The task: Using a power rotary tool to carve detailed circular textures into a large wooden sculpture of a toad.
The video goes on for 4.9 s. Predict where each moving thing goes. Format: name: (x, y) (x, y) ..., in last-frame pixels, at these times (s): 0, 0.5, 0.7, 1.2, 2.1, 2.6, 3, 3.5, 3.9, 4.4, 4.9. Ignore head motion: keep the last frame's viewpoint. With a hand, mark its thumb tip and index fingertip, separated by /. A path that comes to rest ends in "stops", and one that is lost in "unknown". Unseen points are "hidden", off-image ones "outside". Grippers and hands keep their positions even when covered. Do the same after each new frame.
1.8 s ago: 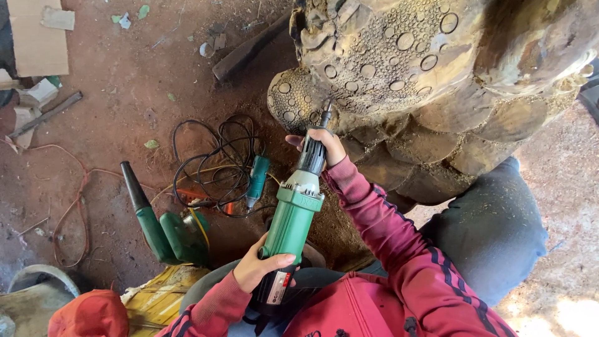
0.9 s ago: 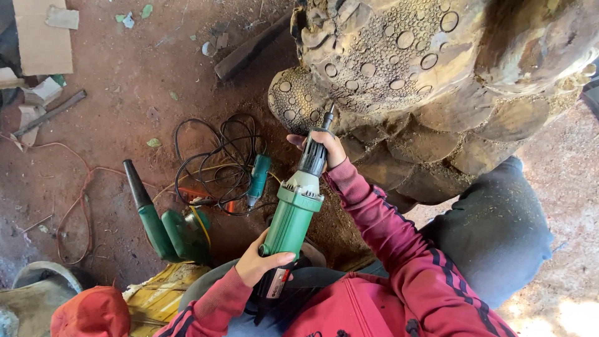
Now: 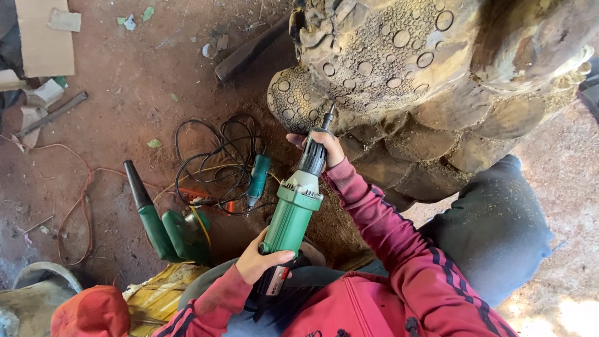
left hand: (291, 253)/(286, 228) (292, 253)/(289, 229) (292, 253)/(287, 229) (291, 253)/(287, 228) (296, 252)/(293, 235) (297, 252)/(295, 233) (303, 253)/(297, 234) stops

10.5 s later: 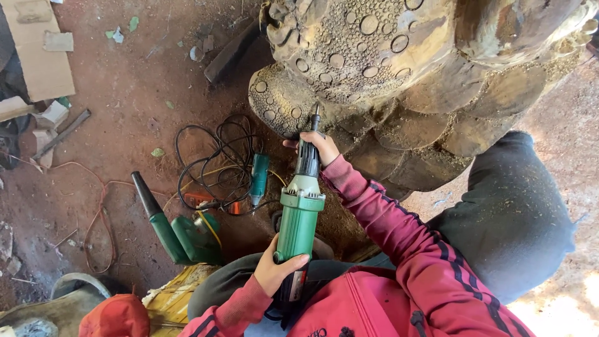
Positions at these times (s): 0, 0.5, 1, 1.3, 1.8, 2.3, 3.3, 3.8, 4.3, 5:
large green rotary die grinder: (301, 207) (302, 208) (308, 210) (309, 209) (319, 206) (347, 201) (391, 187) (389, 191) (389, 188) (389, 185)
left hand: (306, 256)/(296, 234) (305, 256)/(295, 234) (317, 261)/(306, 240) (318, 265)/(302, 240) (333, 265)/(318, 241) (360, 294)/(343, 230) (425, 251)/(441, 244) (441, 235)/(445, 237) (432, 224)/(440, 228) (431, 222)/(439, 226)
right hand: (303, 135)/(299, 142) (305, 136)/(304, 143) (302, 138)/(301, 150) (301, 135)/(299, 149) (304, 130)/(313, 144) (320, 127)/(311, 140) (343, 122)/(342, 140) (337, 132)/(337, 149) (340, 132)/(337, 145) (338, 132)/(339, 145)

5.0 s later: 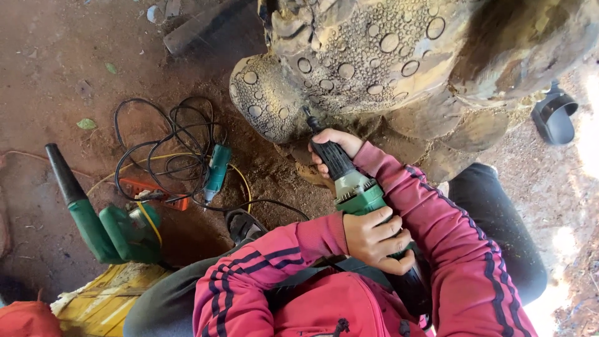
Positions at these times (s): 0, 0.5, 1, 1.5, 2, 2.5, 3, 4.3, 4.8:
left hand: (405, 248)/(412, 253) (406, 250)/(411, 255) (403, 250)/(408, 254) (399, 254)/(403, 261) (391, 259)/(401, 261) (392, 264)/(399, 265) (391, 263)/(397, 264) (398, 253)/(399, 259) (396, 256)/(399, 261)

